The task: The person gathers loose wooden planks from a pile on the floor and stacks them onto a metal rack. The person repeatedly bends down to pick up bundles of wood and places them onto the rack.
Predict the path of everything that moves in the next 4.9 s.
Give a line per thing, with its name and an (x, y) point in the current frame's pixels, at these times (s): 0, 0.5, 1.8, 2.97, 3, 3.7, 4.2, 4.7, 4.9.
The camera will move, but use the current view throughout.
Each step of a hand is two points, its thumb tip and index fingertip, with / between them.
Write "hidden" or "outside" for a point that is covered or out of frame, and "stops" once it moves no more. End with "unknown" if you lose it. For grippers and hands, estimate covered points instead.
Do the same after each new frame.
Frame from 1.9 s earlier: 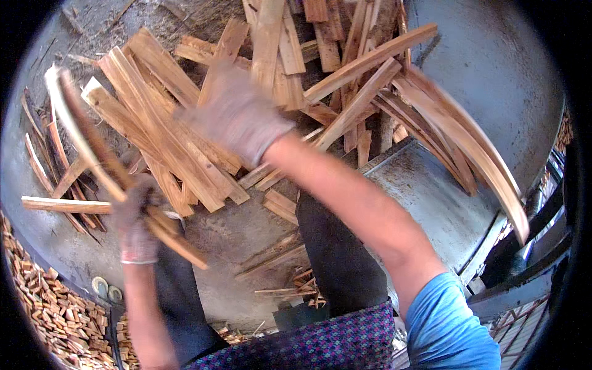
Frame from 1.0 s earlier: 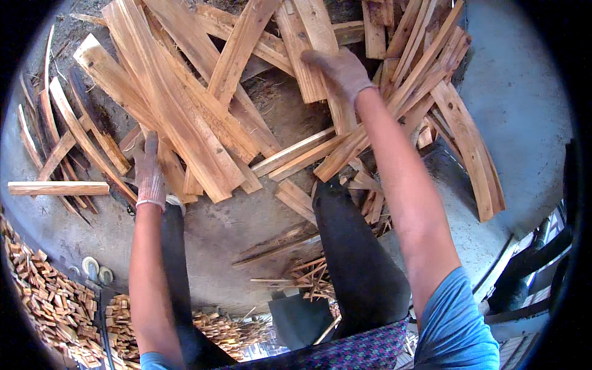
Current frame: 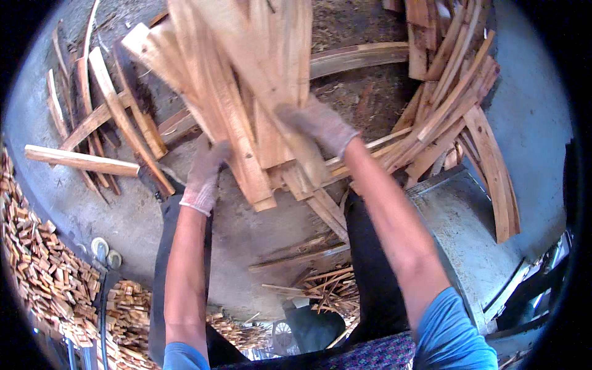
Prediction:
bundle of wide wooden planks: (236, 97) (241, 119) hidden hidden hidden hidden hidden hidden hidden
pair of wide pale planks: (273, 79) (280, 107) hidden hidden hidden hidden hidden hidden hidden
right hand: (281, 105)/(281, 95) (292, 95)/(282, 101) unknown

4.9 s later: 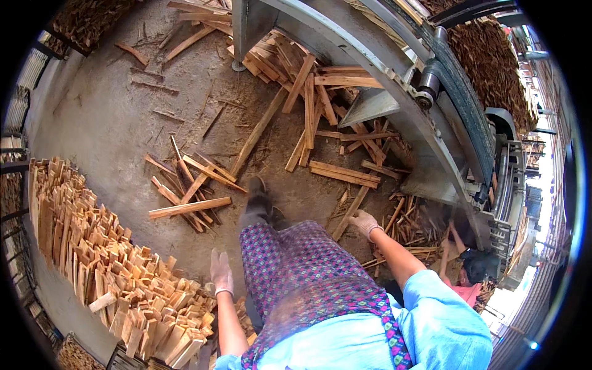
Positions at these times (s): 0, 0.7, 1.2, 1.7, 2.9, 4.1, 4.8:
long tan plank: hidden hidden (315, 108) (304, 116) (254, 140) stops
flat tan plank: (298, 83) (298, 83) (298, 83) (298, 83) (297, 96) (251, 131) (251, 131)
bundle of tan wooden planks: hidden hidden (360, 81) (360, 81) (360, 81) (348, 88) (319, 102)
left hand: (223, 253)/(216, 249) (242, 200)/(238, 199) (281, 163)/(274, 163) (301, 146)/(293, 146) (264, 146)/(266, 155) (344, 100)/(352, 105) (318, 105)/(325, 107)
right hand: (347, 218)/(354, 216) (321, 154)/(330, 143) (311, 123)/(318, 120) (304, 125)/(310, 129) (299, 92)/(297, 91) (339, 71)/(347, 77) (320, 98)/(326, 96)

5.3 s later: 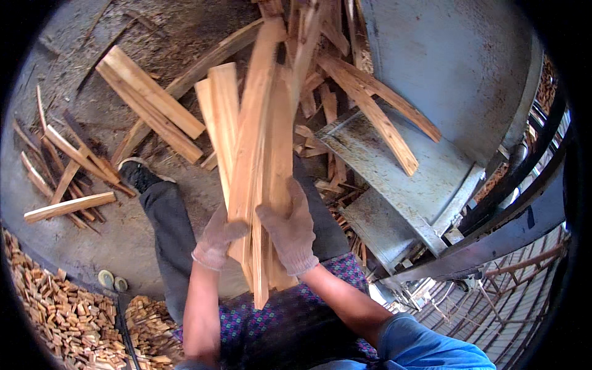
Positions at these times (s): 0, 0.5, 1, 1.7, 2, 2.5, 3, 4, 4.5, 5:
bundle of tan wooden planks: (254, 166) (143, 119) (151, 107) (157, 103) stops
narrow pale plank: hidden hidden hidden (350, 129) (295, 81) (255, 95) (135, 112) (124, 95) stops
narrow light-edged slat: (245, 127) (245, 127) (245, 127) (245, 127) (245, 127) (245, 127) (245, 127) (254, 127) (253, 149) (199, 128)
narrow orange slat: (266, 121) (266, 121) (266, 121) (266, 121) (269, 121) (272, 120) (275, 119) (285, 142) (301, 151) (216, 132)
left hand: (245, 222)/(248, 190) (168, 140)/(157, 131) (172, 147)/(167, 141) (192, 161)/(168, 154) (225, 169)/(209, 153) (229, 157)/(209, 135) (153, 128)/(127, 122) (246, 146)/(235, 128) (248, 162)/(246, 161) (216, 174)/(215, 170)
right hand: (260, 207)/(290, 183) (162, 123)/(178, 93) (181, 140)/(191, 116) (330, 103)/(333, 106) (288, 82)/(309, 81) (237, 115)/(261, 107) (255, 113)/(273, 125) (274, 139)/(274, 140) (281, 157)/(290, 163) (205, 143)/(221, 136)

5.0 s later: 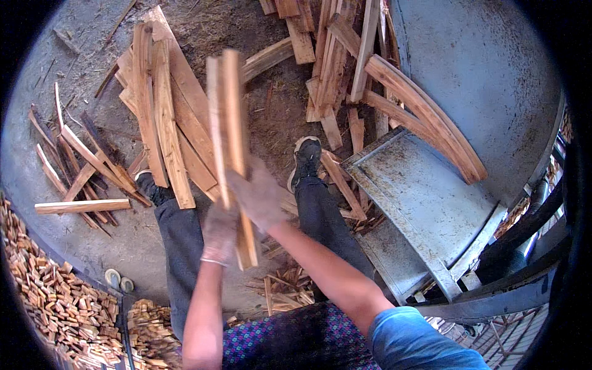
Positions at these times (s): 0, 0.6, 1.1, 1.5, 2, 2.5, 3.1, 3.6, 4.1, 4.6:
bundle of tan wooden planks: (171, 116) (171, 116) (171, 116) (171, 116) (171, 116) (171, 116) (180, 120) (185, 119) (195, 130) (187, 145)
narrow light-edged slat: (220, 153) (184, 88) hidden hidden hidden hidden hidden hidden hidden hidden
narrow orange slat: (238, 157) (194, 89) hidden hidden hidden hidden hidden hidden hidden hidden
bunch of rough wood slats: (331, 60) (333, 50) (239, 80) (196, 86) (196, 86) hidden hidden hidden hidden hidden
pair of reddish planks: (427, 113) (427, 113) (427, 113) (417, 112) (290, 127) (176, 108) hidden hidden hidden hidden
pale squared slat: (365, 48) (365, 48) (365, 48) (365, 48) (365, 48) (358, 57) (217, 91) (216, 104) (203, 112) (193, 124)
left hand: (235, 202)/(234, 196) (230, 185)/(216, 170) (248, 110)/(232, 101) (206, 132)/(173, 124) (315, 163)/(299, 148) (171, 141)/(141, 132) (146, 130)/(152, 129) (176, 146)/(168, 142) (175, 153)/(179, 145) (157, 158)/(175, 147)
right hand: (226, 171)/(242, 162) (313, 69)/(340, 67) (242, 154)/(258, 136) (386, 111)/(403, 84) (262, 133)/(283, 122) (339, 55)/(361, 58) (213, 93)/(225, 96) (223, 113)/(226, 107) (206, 129)/(207, 120) (201, 139)/(202, 141)

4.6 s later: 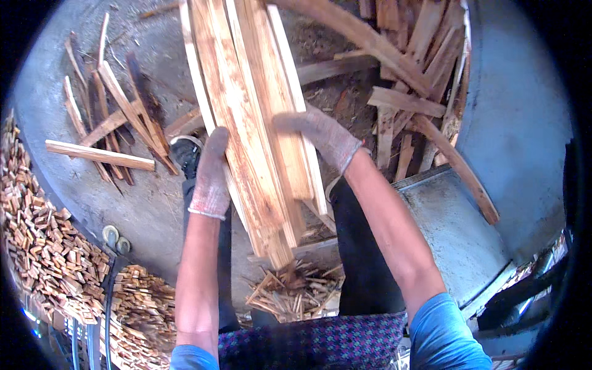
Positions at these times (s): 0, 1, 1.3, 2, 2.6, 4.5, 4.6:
bundle of tan wooden planks: (257, 125) (302, 232) (302, 249) (154, 359) (72, 360) hidden hidden
left hand: (219, 129)/(238, 122) (286, 230)/(292, 228) (287, 253)/(294, 248) (195, 365)/(209, 332) (80, 357)/(77, 340) (103, 305)/(105, 300) (105, 304)/(108, 299)
right hand: (277, 123)/(270, 125) (321, 221)/(308, 222) (323, 250)/(308, 247) outside/(214, 332) (71, 360)/(55, 335) (136, 247)/(150, 233) (147, 234)/(163, 216)

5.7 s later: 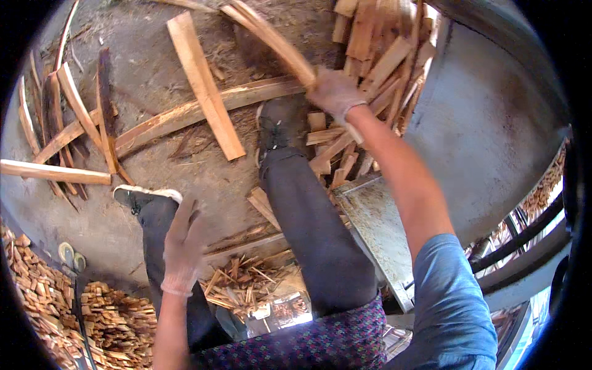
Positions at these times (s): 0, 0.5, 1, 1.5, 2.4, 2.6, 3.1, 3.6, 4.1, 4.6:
thin tan wood strip: (291, 60) (135, 117) (55, 153) (69, 146) (69, 146) (69, 146) hidden hidden hidden hidden
pair of brown bark-faced strips: hidden (423, 80) (399, 72) (394, 73) (305, 114) (294, 106) (94, 131) (84, 144) stops
wide orange plank: hidden hidden hidden hidden hidden hidden hidden (322, 88) (322, 88) (304, 69)
short brown plank: hidden hidden hidden hidden hidden (335, 148) (335, 148) (335, 148) (331, 149) (329, 120)
left hand: (200, 222)/(187, 198) (160, 166)/(132, 149) (89, 185)/(70, 182) (247, 169)/(227, 139) (273, 205)/(266, 175) (259, 217)/(255, 184) (140, 232)/(112, 216) (143, 212)/(121, 189) (267, 127)/(246, 109) (306, 116)/(296, 110)
right hand: (308, 93)/(318, 75) (178, 128)/(189, 95) (376, 91)/(402, 95) (377, 93)/(381, 98) (319, 131)/(284, 135) (314, 130)/(264, 137) (101, 195)/(123, 148) (309, 153)/(315, 149) (329, 138)/(330, 143) (312, 101)/(319, 100)

